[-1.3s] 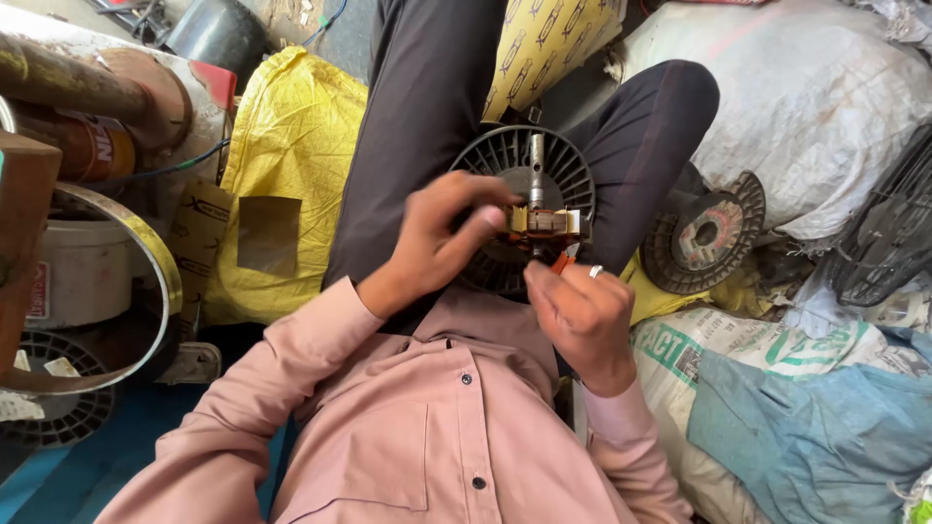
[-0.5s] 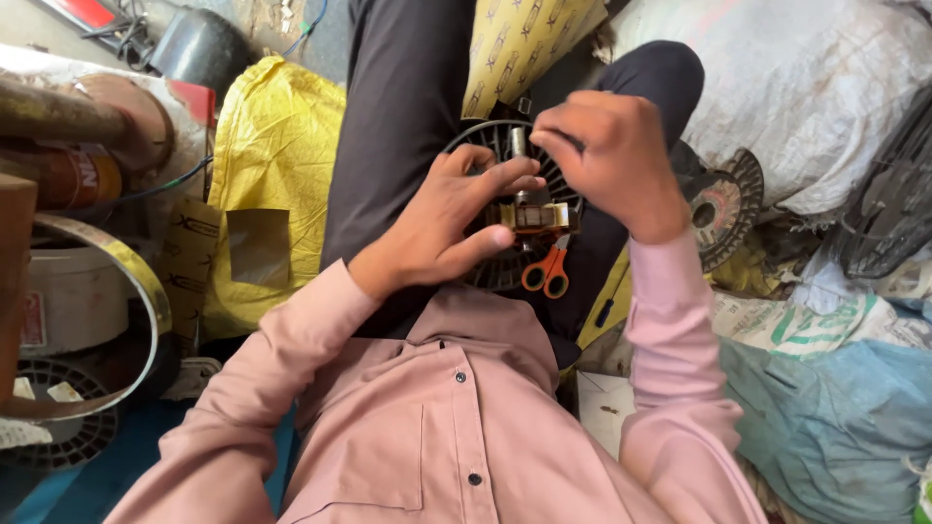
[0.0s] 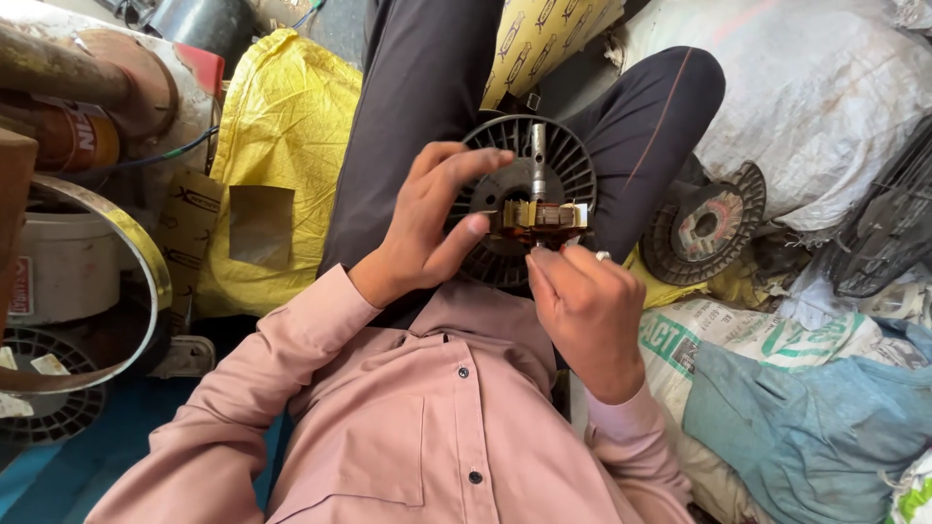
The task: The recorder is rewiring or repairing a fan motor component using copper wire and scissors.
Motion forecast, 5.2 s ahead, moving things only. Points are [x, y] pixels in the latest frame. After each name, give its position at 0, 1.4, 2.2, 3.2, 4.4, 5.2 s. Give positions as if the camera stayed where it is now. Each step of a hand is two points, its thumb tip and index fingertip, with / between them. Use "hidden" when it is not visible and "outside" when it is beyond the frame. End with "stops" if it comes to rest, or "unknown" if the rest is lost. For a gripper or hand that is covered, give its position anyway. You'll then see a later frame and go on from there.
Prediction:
fan motor stator with metal shaft: [536, 217] [547, 226] [561, 208] [569, 170] [569, 170] [543, 150]
thin copper wire strand: [651, 134] [671, 132] hidden hidden hidden hidden
left hand: [486, 219]/[493, 157] [518, 254]/[519, 204] [515, 234]/[497, 201] [524, 263]/[542, 253] [500, 254]/[517, 252] [488, 145]/[478, 141]
right hand: [530, 258]/[537, 253] [551, 297]/[557, 286] [549, 323]/[551, 307] [549, 288]/[549, 284] [516, 268]/[521, 259] [522, 282]/[526, 280]

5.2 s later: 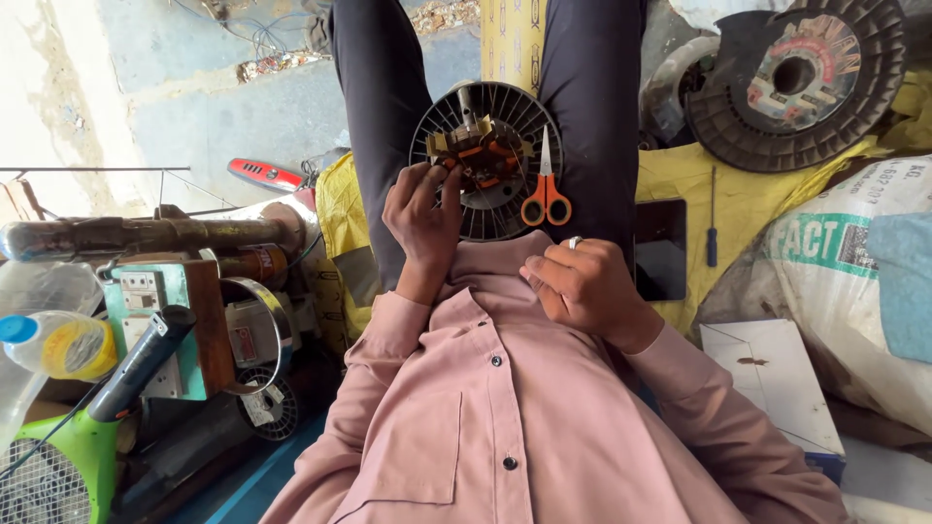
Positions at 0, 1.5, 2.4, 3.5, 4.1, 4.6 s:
fan motor stator with metal shaft: [476, 151] [465, 160] [460, 161] [481, 174] [450, 175] [454, 172]
left hand: [456, 169]/[443, 170] [425, 149]/[429, 116] [448, 155]/[449, 88] [512, 261]/[527, 228] [450, 194]/[456, 124] [489, 244]/[484, 233]
right hand: [530, 272]/[533, 269] [547, 271]/[551, 270] [562, 281]/[563, 277] [519, 107]/[520, 98] [479, 113]/[487, 114] [525, 240]/[529, 240]

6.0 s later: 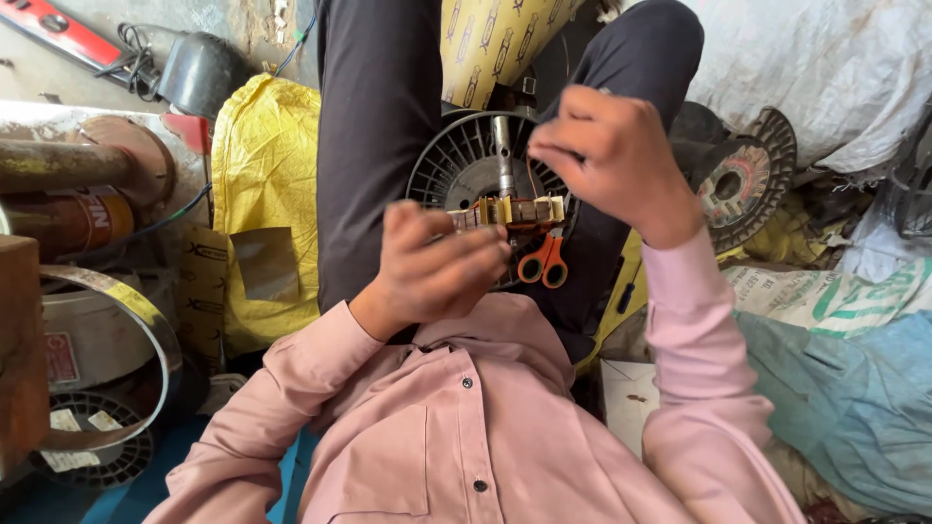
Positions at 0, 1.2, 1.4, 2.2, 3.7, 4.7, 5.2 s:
thin copper wire strand: [530, 178] [519, 213] hidden hidden hidden hidden [523, 190]
left hand: [500, 256]/[504, 252] [476, 234]/[475, 234] [473, 237]/[471, 236] [502, 276]/[528, 273] [480, 228]/[498, 169] [488, 276]/[520, 264] [486, 279]/[490, 275]
right hand: [530, 154]/[542, 148] [532, 229]/[537, 221] [515, 224]/[516, 213] [564, 252]/[579, 245] [507, 178]/[517, 180] [574, 171]/[587, 174] [519, 144]/[530, 145]

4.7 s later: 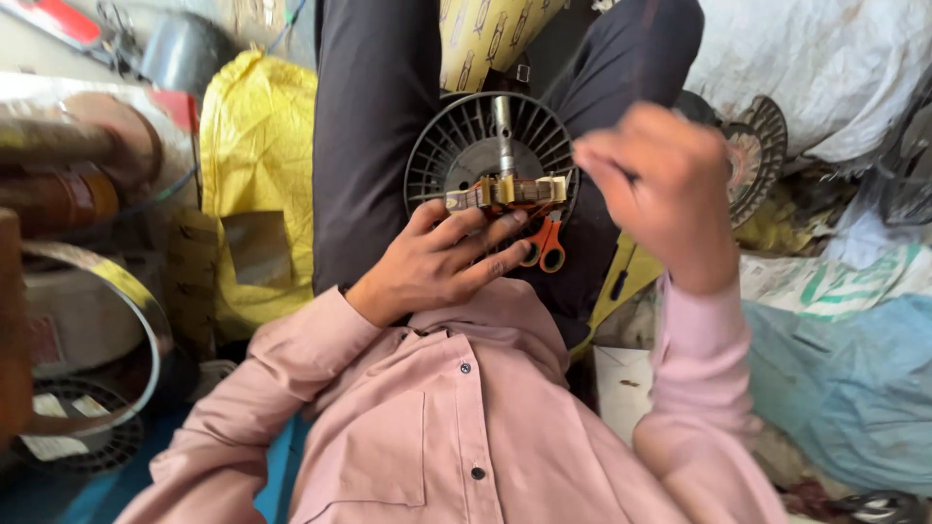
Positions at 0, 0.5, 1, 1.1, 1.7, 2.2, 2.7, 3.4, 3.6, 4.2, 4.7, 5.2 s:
thin copper wire strand: hidden [527, 164] [578, 81] [596, 93] [643, 129] hidden hidden [537, 166] [527, 152] [598, 119] [598, 127] [593, 112]
left hand: [491, 254]/[524, 242] [489, 258]/[494, 253] [483, 231]/[493, 167] [480, 210]/[491, 165] [503, 257]/[516, 251] [491, 233]/[510, 137] [463, 197]/[486, 149] [505, 263]/[517, 247] [512, 257]/[520, 245] [473, 192]/[489, 178] [510, 164]/[515, 153] [469, 139]/[470, 135]
right hand: [584, 143]/[597, 145] [525, 114]/[535, 115] [518, 200]/[527, 219] [523, 220]/[527, 229] [571, 222]/[589, 239] [525, 101]/[538, 105] [515, 245]/[516, 249] [546, 133]/[546, 128] [532, 105]/[533, 103] [529, 237]/[524, 238] [523, 252]/[520, 246] [516, 253]/[513, 244]

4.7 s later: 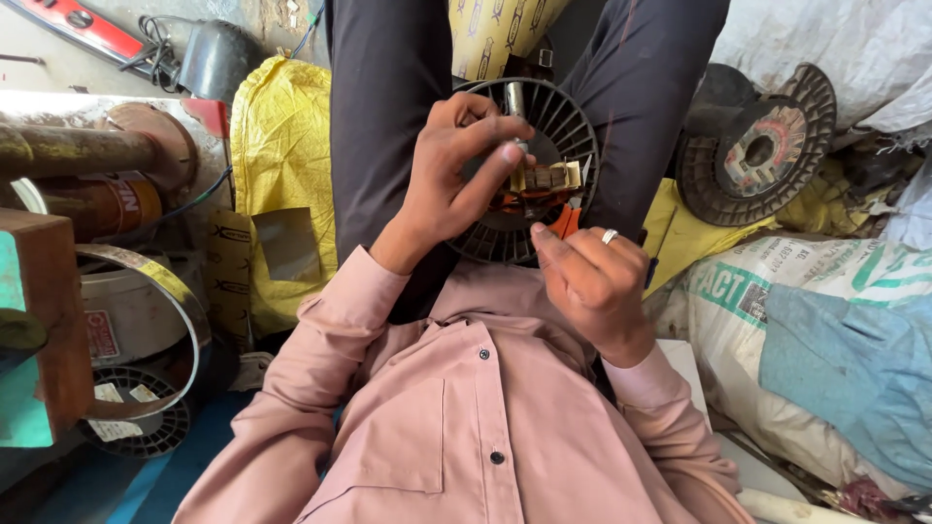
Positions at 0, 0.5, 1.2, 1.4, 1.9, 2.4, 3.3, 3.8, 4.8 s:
fan motor stator with metal shaft: [526, 179] [522, 177] [515, 188] [520, 178] [502, 167] [523, 163] [500, 175] [515, 180] [519, 177]
thin copper wire strand: [613, 95] [609, 80] [561, 150] [536, 136] hidden hidden hidden [658, 27] [631, 27]
left hand: [519, 140]/[526, 129] [477, 117]/[478, 114] [507, 258]/[522, 244] [511, 245]/[514, 218] [483, 206]/[500, 102] [506, 245]/[516, 219] [477, 174]/[507, 126] [517, 252]/[546, 233] [516, 250]/[530, 229]
right hand: [540, 234]/[536, 227] [534, 236]/[530, 226] [573, 118]/[584, 119] [531, 91]/[540, 84] [511, 158]/[526, 157] [538, 232]/[539, 217] [509, 167]/[524, 171] [583, 202]/[601, 218] [546, 250]/[549, 230]

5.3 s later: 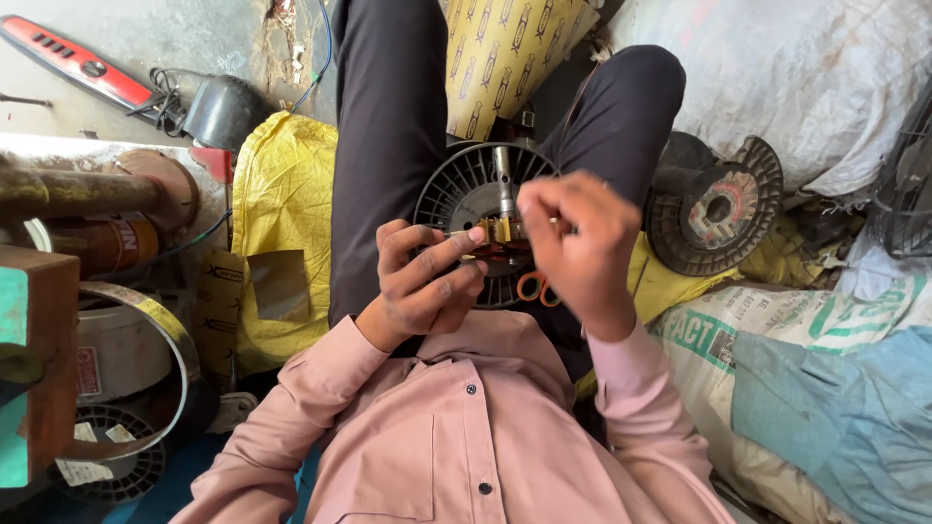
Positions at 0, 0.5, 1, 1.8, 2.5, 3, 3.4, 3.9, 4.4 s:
thin copper wire strand: [571, 116] [580, 119] [577, 136] hidden hidden hidden hidden hidden hidden
left hand: [477, 268]/[477, 267] [472, 265]/[469, 254] [502, 288]/[511, 277] [491, 267]/[513, 197] [448, 218]/[457, 207] [496, 299]/[515, 288] [494, 267]/[512, 195] [474, 275]/[479, 257] [501, 298]/[508, 292]
right hand: [525, 193]/[528, 196] [506, 257]/[508, 254] [533, 279]/[532, 277] [516, 165]/[524, 159] [511, 286]/[507, 275] [547, 197]/[559, 198] [517, 178]/[527, 180] [514, 287]/[514, 269] [551, 190]/[554, 183]

